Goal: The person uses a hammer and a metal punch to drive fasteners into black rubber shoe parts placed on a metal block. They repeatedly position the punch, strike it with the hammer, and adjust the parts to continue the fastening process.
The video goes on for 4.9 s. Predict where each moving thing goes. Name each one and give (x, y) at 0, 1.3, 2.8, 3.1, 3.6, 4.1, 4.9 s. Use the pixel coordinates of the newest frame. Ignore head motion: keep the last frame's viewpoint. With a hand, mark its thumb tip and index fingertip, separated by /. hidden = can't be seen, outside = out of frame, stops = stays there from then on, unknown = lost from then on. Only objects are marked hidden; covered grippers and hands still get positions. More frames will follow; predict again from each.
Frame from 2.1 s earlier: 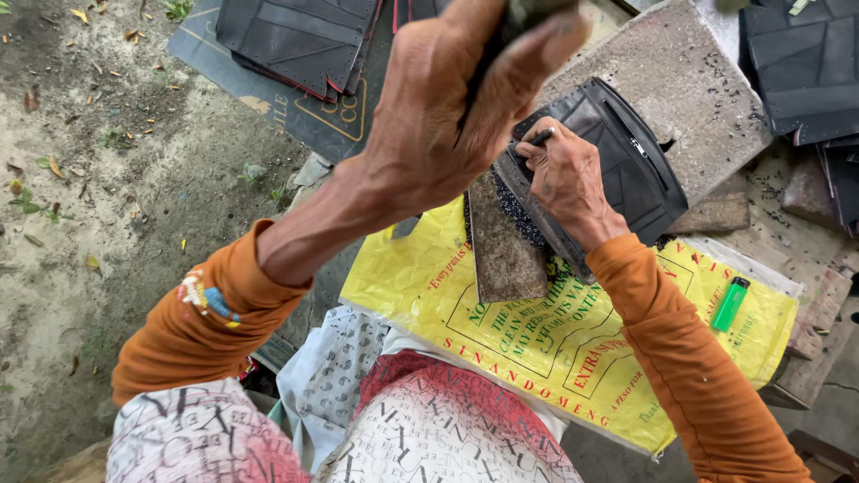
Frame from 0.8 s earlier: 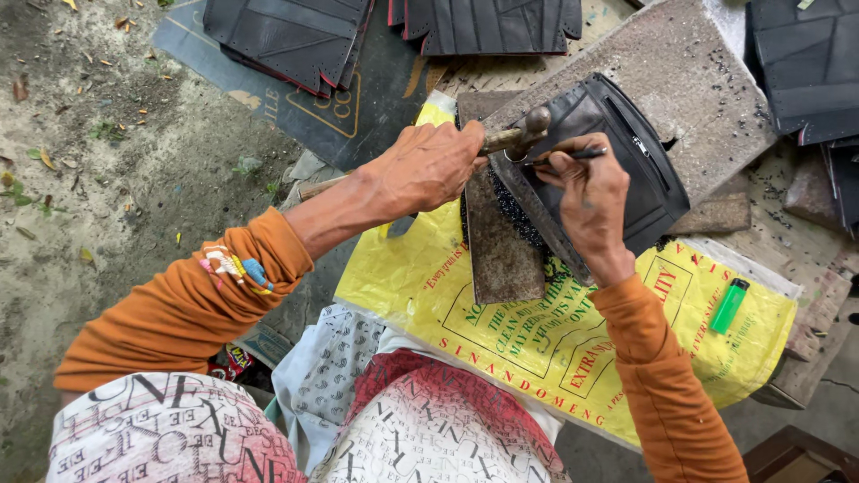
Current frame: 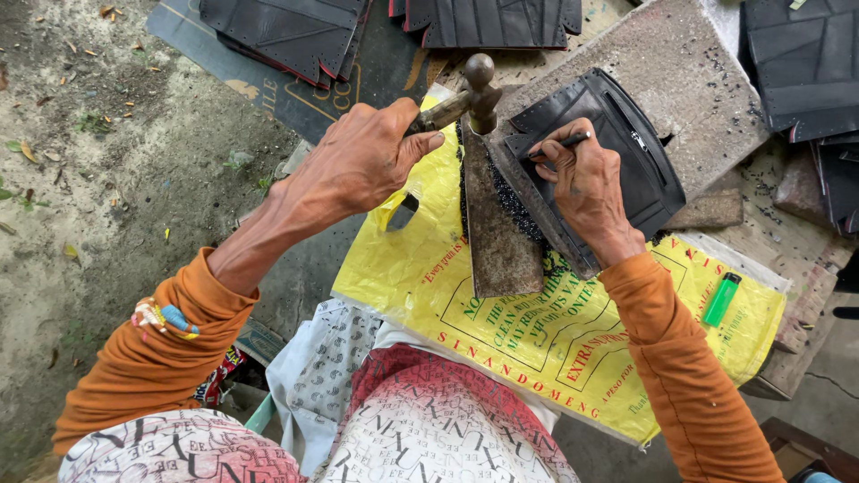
ball-peen hammer: (440, 113) (528, 122) (544, 107) (554, 105) (503, 141) (507, 147) (479, 116)
thin metal punch: (562, 144) (545, 141) (553, 147) (547, 149) (561, 151) (597, 144) (570, 152)
left hand: (442, 138)/(399, 139) (529, 141)/(489, 128) (529, 144)/(497, 127) (547, 133)/(512, 121) (485, 173)/(454, 158) (490, 167)/(468, 156) (479, 138)/(434, 141)
right hand: (551, 139)/(553, 150) (535, 149)/(537, 145) (536, 147)/(548, 153) (533, 152)/(540, 149) (542, 151)/(553, 148) (589, 133)/(583, 144) (554, 150)/(554, 160)

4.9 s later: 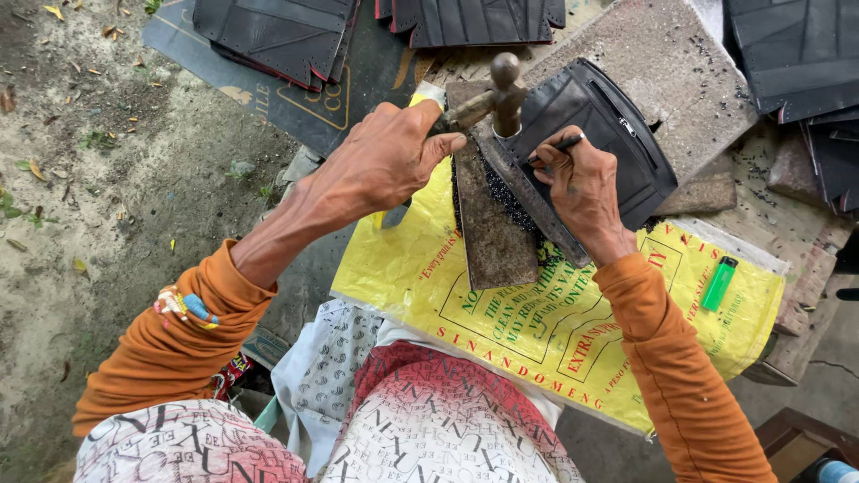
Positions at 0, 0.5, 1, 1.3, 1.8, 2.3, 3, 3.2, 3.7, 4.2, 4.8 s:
ball-peen hammer: (464, 114) (534, 112) (526, 124) (508, 101) (532, 115) (576, 44) (462, 136) (482, 139) (491, 133) (497, 112) (535, 63)
thin metal punch: (560, 146) (547, 151) (547, 151) (561, 149) (555, 148) (546, 154) (563, 140) (573, 133) (616, 130) (625, 122) (629, 121)
black zippered panel: (591, 148) (591, 148) (591, 148) (591, 148) (591, 148) (591, 148) (574, 148) (574, 141) (570, 146) (568, 136) (567, 151)
left hand: (465, 135)/(422, 140) (526, 132)/(493, 118) (512, 155)/(479, 143) (504, 133)/(465, 122) (522, 148)/(485, 134) (555, 93)/(523, 73) (459, 159)/(424, 149) (463, 159)/(439, 148) (486, 150)/(450, 141) (480, 134)/(460, 126) (516, 96)/(499, 87)
right hand: (544, 145)/(544, 155) (531, 151)/(541, 156) (531, 152)/(536, 161) (547, 147)/(551, 158) (536, 149)/(543, 159) (531, 156)/(541, 157) (567, 131)/(559, 142) (580, 117)/(570, 130) (627, 118)/(618, 126) (635, 108)/(623, 118) (644, 106)/(623, 118)

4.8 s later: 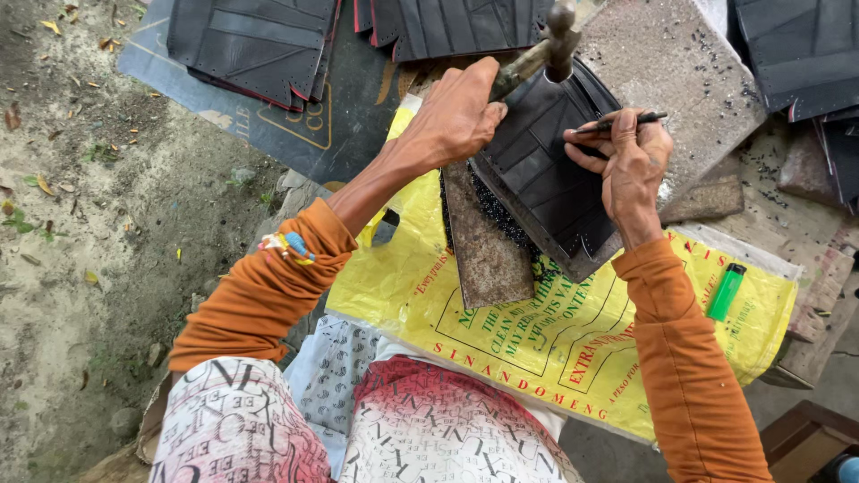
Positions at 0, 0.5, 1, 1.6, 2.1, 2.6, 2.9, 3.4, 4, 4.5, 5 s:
ball-peen hammer: (518, 70) (512, 68) (526, 66) (518, 59) (424, 107) (472, 143) (507, 133) (527, 125) (504, 139) (493, 132) (518, 111)
thin metal punch: (617, 123) (616, 114) (612, 145) (553, 159) (545, 153) (540, 152) (539, 153) (533, 155) (534, 159) (549, 152) (549, 154)
black zippered panel: (556, 156) (559, 149) (566, 145) stops
left hand: (501, 103)/(483, 95) (503, 126)/(484, 82) (508, 119)/(496, 75) (516, 98)/(489, 69) (441, 138)/(400, 148) (482, 180)/(441, 174) (508, 177)/(480, 159) (514, 153)/(482, 132) (499, 165)/(475, 149) (490, 163)/(454, 153) (518, 148)/(489, 133)
right hand: (631, 108)/(612, 120) (630, 100)/(609, 115) (615, 133)/(604, 140) (539, 153)/(538, 164) (531, 151)/(532, 158) (524, 149)/(530, 152) (528, 149)/(527, 156) (521, 152)/(531, 159) (519, 159)/(524, 165) (531, 151)/(532, 156) (530, 154)/(534, 163)

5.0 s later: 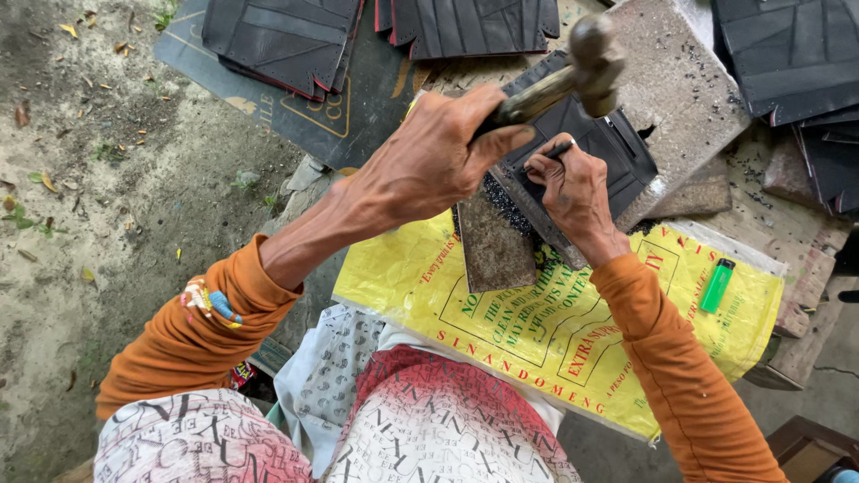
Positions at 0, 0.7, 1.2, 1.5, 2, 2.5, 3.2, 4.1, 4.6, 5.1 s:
ball-peen hammer: (529, 102) (543, 111) (563, 42) (509, 134) (503, 148) (484, 115) (541, 127) (464, 97) (484, 34) (479, 27)
thin metal punch: (554, 152) (543, 157) (545, 153) (548, 159) (593, 150) (564, 159) (551, 163) (585, 150) (566, 137) (712, 209)
black zippered panel: (574, 140) (574, 140) (574, 140) (574, 140) (567, 132) (574, 135) (574, 135) (570, 134) (566, 125) (558, 124)
left hand: (527, 137)/(499, 124) (529, 153)/(500, 134) (576, 99)/(545, 82) (490, 166)/(463, 153) (482, 163)/(459, 162) (479, 141)/(446, 141) (531, 160)/(499, 143) (475, 130)/(442, 123) (498, 107)/(470, 78) (495, 96)/(466, 63)
right hand: (536, 152)/(539, 161) (527, 155)/(537, 165) (531, 153)/(528, 149) (529, 160)/(537, 165) (589, 139)/(581, 149) (551, 157)/(554, 167) (536, 163)/(543, 165) (589, 136)/(580, 149) (563, 123)/(555, 136) (720, 204)/(709, 207)

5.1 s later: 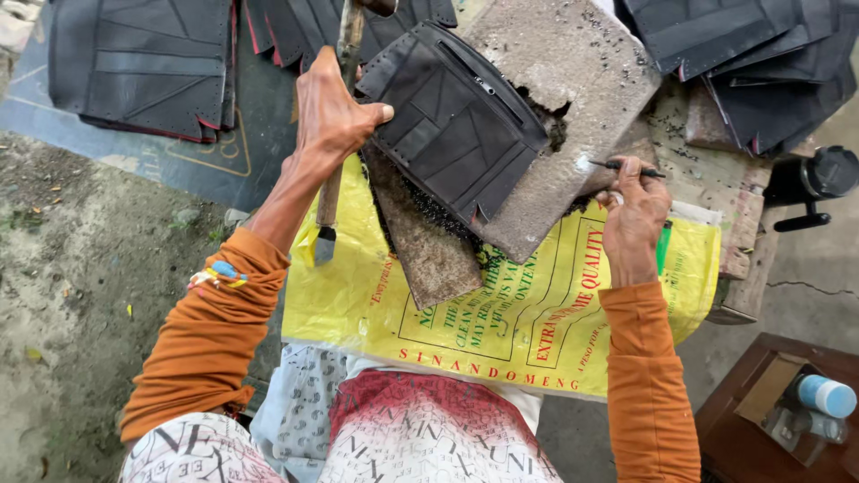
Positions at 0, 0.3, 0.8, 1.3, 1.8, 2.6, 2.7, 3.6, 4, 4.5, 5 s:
ball-peen hammer: (349, 40) (338, 44) (367, 34) (280, 61) (388, 110) (374, 140) (370, 149) (379, 108) (384, 87) (396, 87) (396, 90)
thin metal punch: (625, 168) (630, 164) (451, 152) (442, 142) (432, 143) (462, 139) (462, 143) (472, 133) (473, 135) (474, 136) (453, 149)
left hand: (386, 106)/(347, 78) (371, 107)/(329, 80) (383, 97)/(353, 73) (300, 74)/(286, 60) (398, 150)/(356, 140) (367, 175)/(337, 174) (367, 179)/(336, 177) (384, 149)/(360, 140) (405, 131)/(386, 110) (400, 137)/(384, 127) (403, 137)/(383, 126)
right hand: (631, 161)/(623, 166) (620, 147)/(618, 155) (436, 149)/(437, 156) (430, 143)/(434, 152) (418, 148)/(425, 150) (444, 137)/(448, 144) (451, 133)/(452, 142) (475, 120)/(472, 132) (474, 123)/(472, 134) (473, 121)/(473, 133) (439, 145)/(442, 153)

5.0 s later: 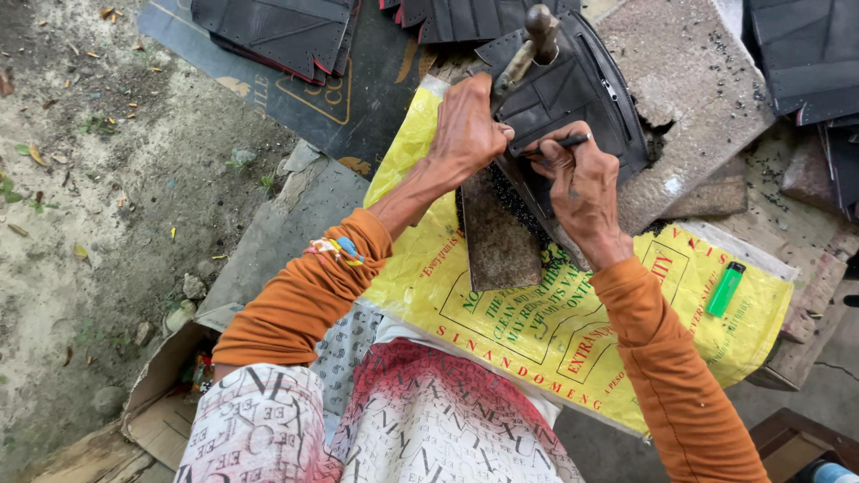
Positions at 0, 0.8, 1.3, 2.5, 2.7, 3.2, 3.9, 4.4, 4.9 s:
ball-peen hammer: (511, 74) (495, 99) (556, 73) (496, 136) (493, 126) (486, 98) (549, 28) (491, 148) (494, 125)
left hand: (502, 122)/(486, 107) (501, 129)/(462, 122) (554, 103)/(512, 92) (484, 158)/(455, 146) (489, 147)/(454, 144) (483, 127)/(443, 124) (548, 79)/(540, 62) (478, 168)/(448, 159) (492, 149)/(457, 143)
right hand: (548, 136)/(547, 145) (536, 134)/(542, 144) (527, 144)/(537, 146) (557, 148)/(551, 157) (552, 142)/(549, 153) (542, 142)/(547, 150) (536, 149)/(541, 153) (569, 143)/(565, 151) (552, 153)/(551, 160)

